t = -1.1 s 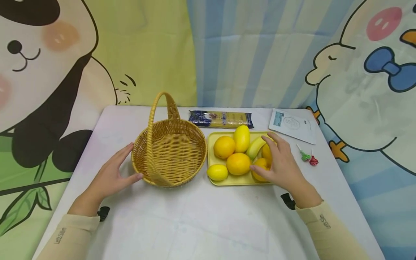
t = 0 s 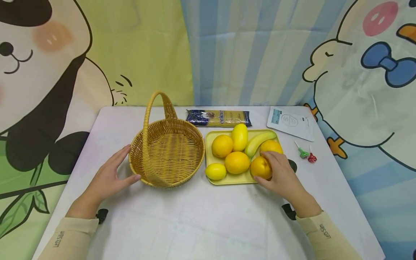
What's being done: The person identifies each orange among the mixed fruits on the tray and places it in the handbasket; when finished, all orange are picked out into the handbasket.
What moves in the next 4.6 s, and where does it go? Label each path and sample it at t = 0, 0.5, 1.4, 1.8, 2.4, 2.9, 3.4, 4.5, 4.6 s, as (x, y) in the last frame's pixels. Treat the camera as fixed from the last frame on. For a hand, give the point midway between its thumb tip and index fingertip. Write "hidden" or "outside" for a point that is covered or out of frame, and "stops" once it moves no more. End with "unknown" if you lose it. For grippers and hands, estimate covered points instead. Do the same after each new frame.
orange: (261, 168) (261, 169) (264, 164) (266, 161) (265, 154) (257, 147) (241, 138) (204, 132) (201, 132)
right hand: (257, 166) (257, 167) (261, 163) (263, 159) (262, 152) (252, 145) (237, 138) (199, 131) (196, 131)

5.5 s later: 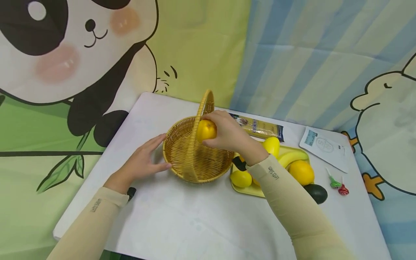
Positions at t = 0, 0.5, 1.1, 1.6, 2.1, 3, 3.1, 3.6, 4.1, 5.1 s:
orange: (206, 131) (191, 136) (180, 145) (179, 144) (181, 141) (189, 137) stops
right hand: (200, 130) (185, 134) (175, 139) (174, 136) (175, 131) (186, 125) (189, 124) (206, 122) (236, 123) (268, 144)

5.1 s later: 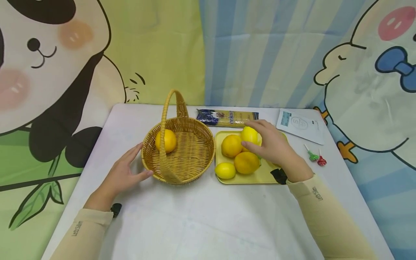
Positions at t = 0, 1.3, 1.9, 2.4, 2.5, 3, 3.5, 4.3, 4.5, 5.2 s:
orange: (246, 162) (246, 162) (246, 162) (246, 163) (246, 163) (248, 163) (250, 160) (241, 150) (237, 147) (219, 137)
right hand: (242, 134) (242, 160) (241, 163) (241, 165) (242, 165) (244, 165) (247, 161) (238, 151) (235, 148) (216, 139)

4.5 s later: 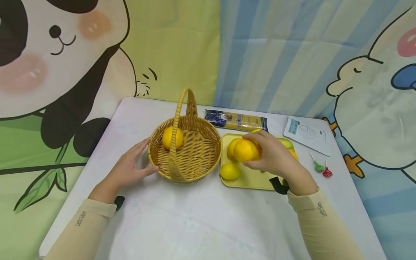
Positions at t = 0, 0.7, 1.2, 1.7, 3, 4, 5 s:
orange: (246, 151) (230, 140) (217, 132) (204, 128) (191, 131) (190, 136) (192, 135)
right hand: (243, 151) (225, 140) (212, 133) (201, 128) (187, 129) (186, 134) (189, 131)

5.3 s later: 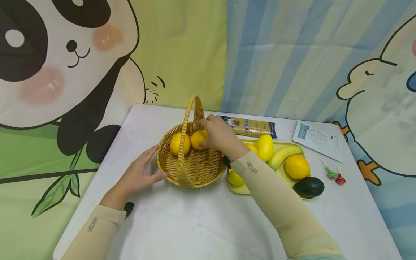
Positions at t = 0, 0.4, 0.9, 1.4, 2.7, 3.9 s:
right hand: (196, 134) (200, 128) (212, 123) (233, 118) (244, 142) (240, 152)

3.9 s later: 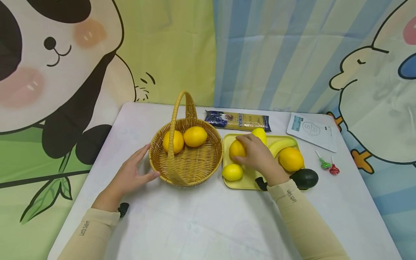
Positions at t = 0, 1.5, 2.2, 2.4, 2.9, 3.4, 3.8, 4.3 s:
orange: (239, 150) (235, 146) (225, 142) (220, 142) (204, 142) (189, 145) (178, 150) (171, 156)
right hand: (233, 148) (231, 143) (222, 140) (217, 139) (202, 139) (188, 145) (179, 149) (171, 158)

